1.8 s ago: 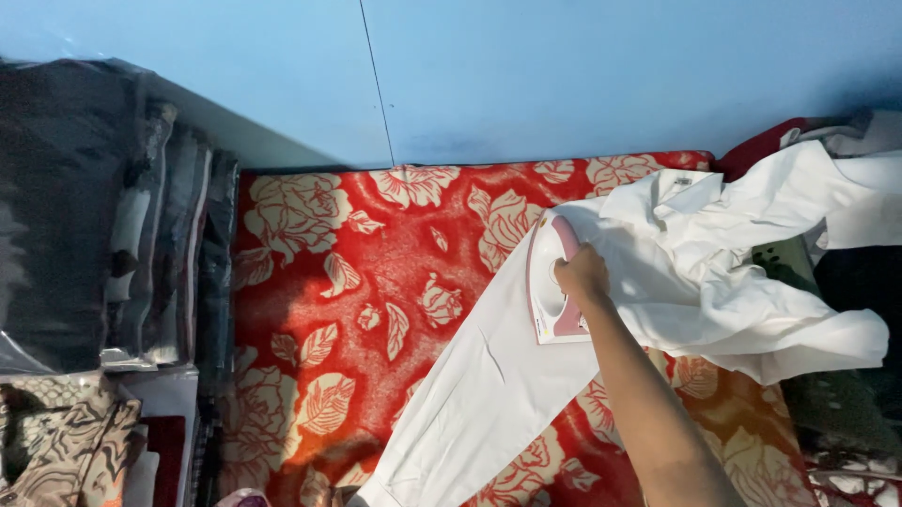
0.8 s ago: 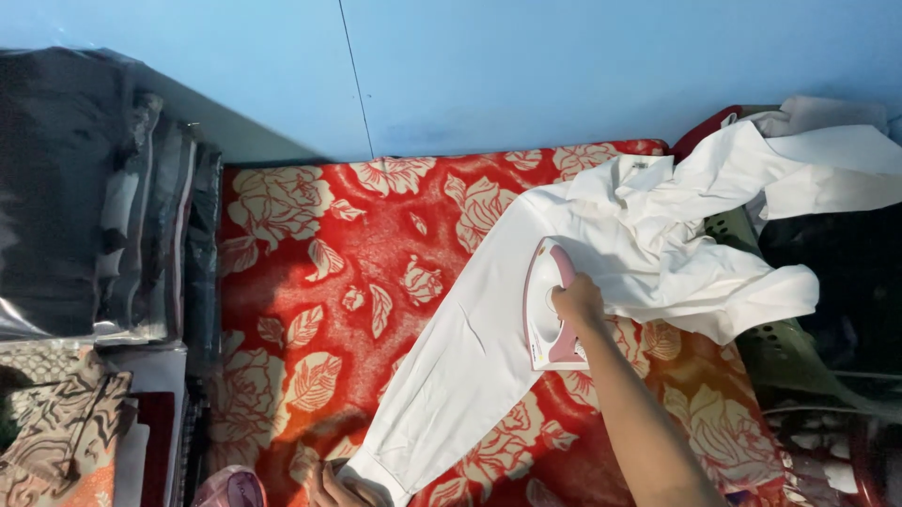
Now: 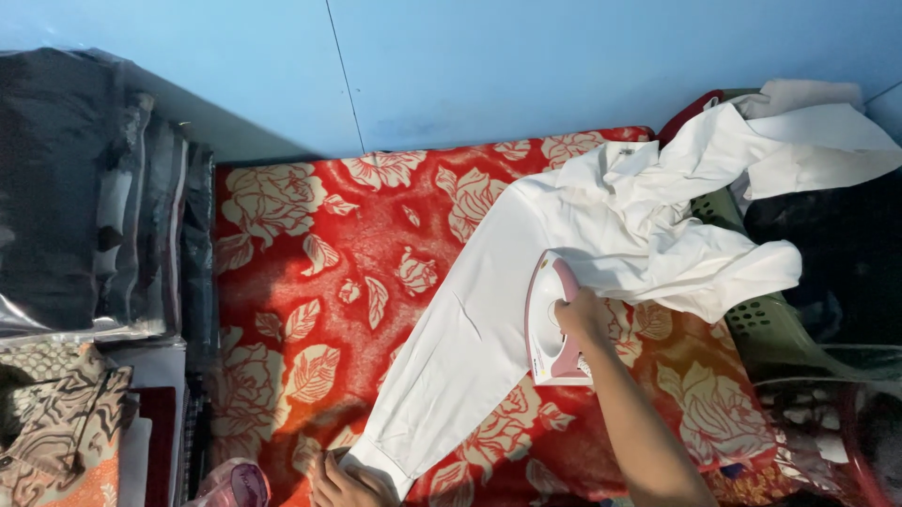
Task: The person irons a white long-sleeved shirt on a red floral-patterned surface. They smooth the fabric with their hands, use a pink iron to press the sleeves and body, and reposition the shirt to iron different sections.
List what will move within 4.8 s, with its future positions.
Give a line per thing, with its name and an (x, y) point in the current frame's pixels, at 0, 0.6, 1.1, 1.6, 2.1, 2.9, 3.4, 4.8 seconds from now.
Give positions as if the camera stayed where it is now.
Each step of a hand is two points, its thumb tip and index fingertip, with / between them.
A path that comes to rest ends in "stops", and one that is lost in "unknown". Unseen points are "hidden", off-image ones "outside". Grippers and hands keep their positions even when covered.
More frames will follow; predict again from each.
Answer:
pink and white iron: (558, 321) (565, 360) (515, 281) (507, 285) (445, 317) (484, 265) (446, 292) (392, 351)
white long-sleeved shirt: (623, 242) (610, 240) (594, 232) (586, 221) (582, 229) (587, 224) (586, 224) (581, 228)
left hand: (358, 468)/(331, 454) (353, 468)/(328, 451) (350, 477)/(318, 461) (354, 480)/(319, 463) (357, 439)/(350, 441) (339, 471)/(331, 483) (336, 471)/(337, 489) (326, 468)/(327, 474)
right hand: (564, 306)/(572, 304) (567, 349)/(580, 342) (518, 270)/(531, 257) (511, 280)/(500, 273) (430, 313)/(420, 315) (485, 265)/(478, 266) (440, 292)/(435, 296) (376, 360)/(378, 364)

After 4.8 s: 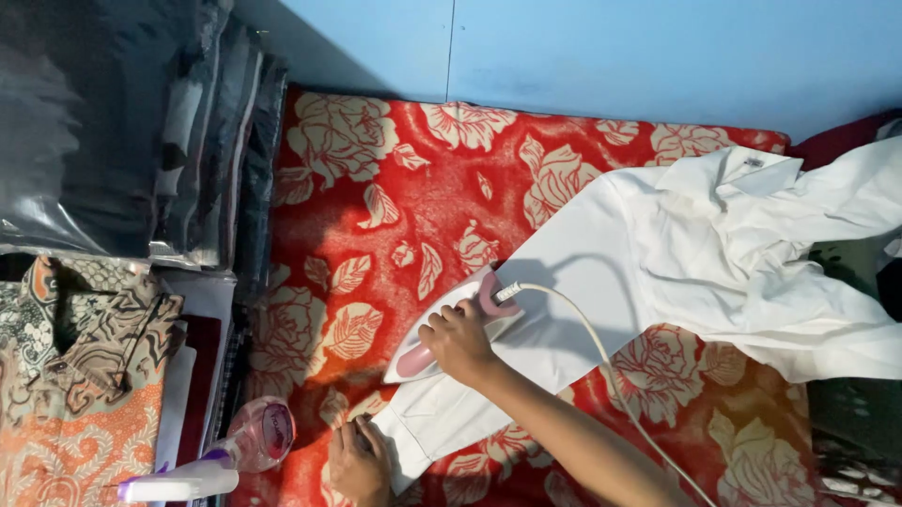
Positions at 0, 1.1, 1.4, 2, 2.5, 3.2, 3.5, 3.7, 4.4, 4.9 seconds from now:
pink and white iron: (451, 328) (573, 283) (475, 361) (542, 331) (490, 370) (484, 378) (497, 366) (507, 357) (562, 312) (501, 369)
white long-sleeved shirt: (691, 251) (689, 255) (689, 257) (692, 257) (692, 262) (695, 268) (692, 267) (695, 269) (694, 259) (691, 256)
right hand: (432, 333)/(433, 337) (577, 283)/(563, 283) (462, 365)/(462, 369) (541, 329)/(535, 332) (490, 366)/(483, 371) (472, 374)/(471, 377) (487, 360)/(486, 366) (499, 353)/(496, 358) (565, 299)/(557, 293) (489, 362)/(490, 357)

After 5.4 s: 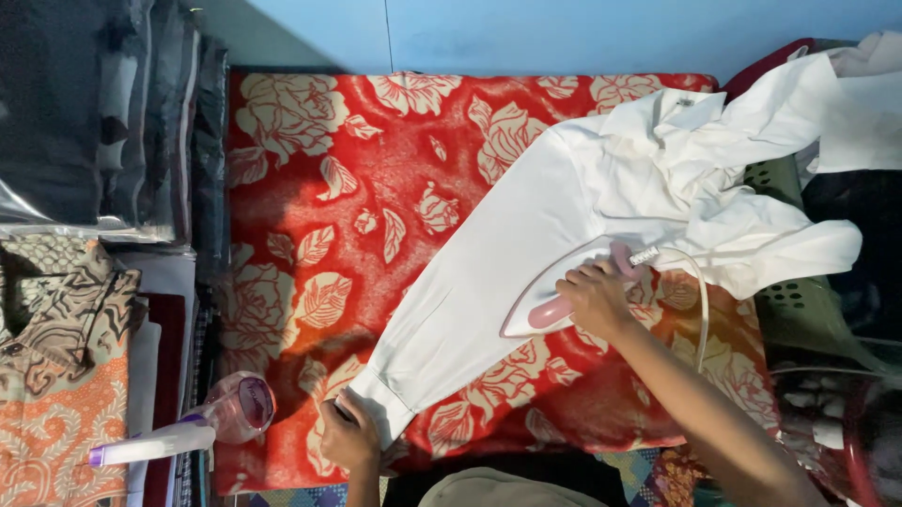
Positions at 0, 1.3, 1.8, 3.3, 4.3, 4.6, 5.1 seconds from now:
pink and white iron: (569, 292) (663, 358) (659, 351) (467, 299) (470, 291) (472, 290) (466, 284)
white long-sleeved shirt: (637, 193) (660, 203) (745, 168) (644, 182) stops
left hand: (343, 393)/(342, 410) (445, 320)/(428, 302) (561, 131)/(560, 133) (364, 335)/(350, 343) stops
right hand: (578, 291)/(563, 291) (672, 346)/(694, 345) (671, 338)/(688, 338) (468, 302)/(456, 298) (473, 289)/(458, 289) (471, 290)/(459, 290) (467, 282)/(458, 281)

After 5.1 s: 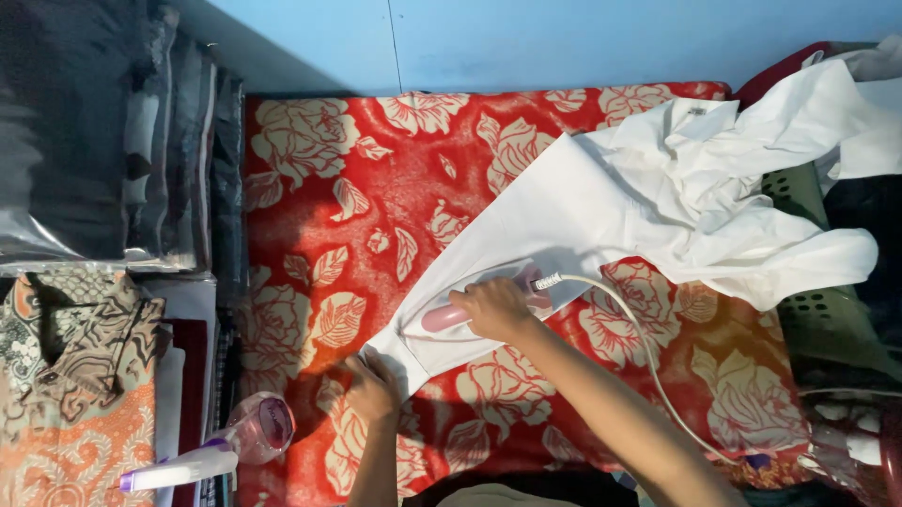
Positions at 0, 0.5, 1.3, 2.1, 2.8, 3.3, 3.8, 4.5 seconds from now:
pink and white iron: (475, 303) (476, 308) (553, 252) (486, 237) (523, 219) (496, 249) (522, 238) (467, 292)
white long-sleeved shirt: (660, 197) (652, 199) (646, 197) (643, 197) (646, 201) (635, 192) (643, 194) (633, 197)
right hand: (475, 301)/(467, 299) (478, 318)/(473, 310) (559, 238)/(563, 220) (488, 239)/(483, 232) (531, 218)/(526, 207) (498, 254)/(486, 245) (530, 244)/(518, 233) (466, 297)/(456, 285)

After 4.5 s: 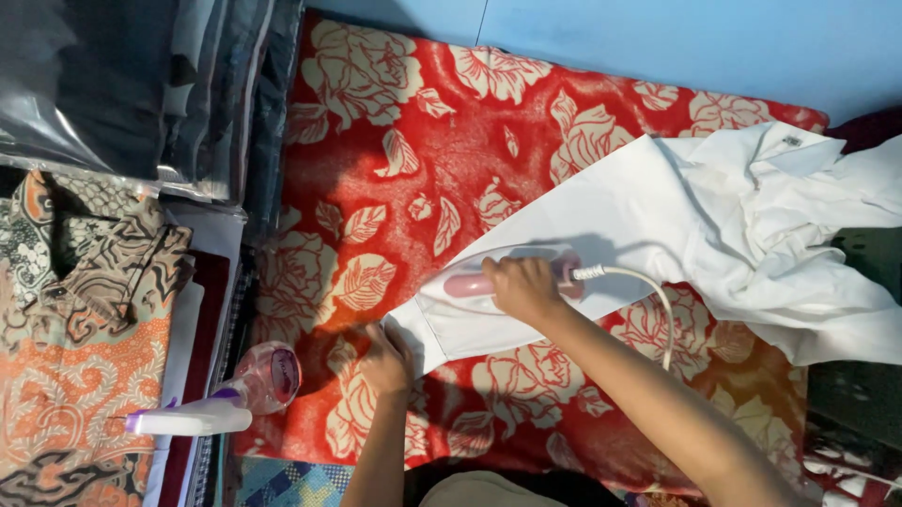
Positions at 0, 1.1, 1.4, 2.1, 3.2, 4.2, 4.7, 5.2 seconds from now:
pink and white iron: (503, 279) (524, 347) (533, 352) (580, 248) (587, 223) (604, 297) (536, 295) (644, 324)
white long-sleeved shirt: (719, 225) (733, 246) (738, 241) (730, 234) (722, 229) (733, 231) (734, 237) (737, 244)
left hand: (389, 325)/(383, 330) (418, 350)/(399, 313) stops
right hand: (501, 284)/(494, 268) (514, 321)/(505, 307) (518, 316)/(514, 309) (573, 229)/(586, 220) (583, 208)/(599, 200) (590, 284)/(604, 274) (520, 285)/(522, 266) (615, 292)/(625, 290)

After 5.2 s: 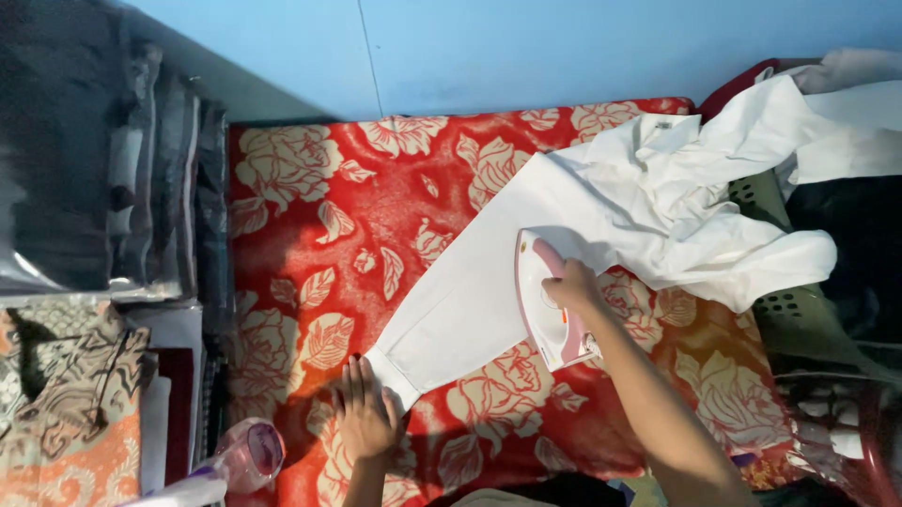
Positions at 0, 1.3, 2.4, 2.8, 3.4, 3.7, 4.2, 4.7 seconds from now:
pink and white iron: (554, 299) (529, 349) (754, 363) stops
white long-sleeved shirt: (631, 211) (652, 213) (599, 218) (504, 294) (483, 297) (525, 277) (496, 241) (518, 301)
left hand: (388, 392)/(361, 359) (368, 396)/(354, 376) (311, 273)/(295, 283) (366, 317)/(327, 326) (343, 295)/(345, 306) (306, 210)/(301, 196) (401, 297)/(380, 301) unknown
right hand: (551, 283)/(561, 280) (500, 321)/(512, 297) (631, 279)/(624, 263) (585, 304)/(597, 296) (697, 222)/(703, 231) (839, 124)/(847, 122) (574, 273)/(592, 280) (686, 373)/(693, 349)

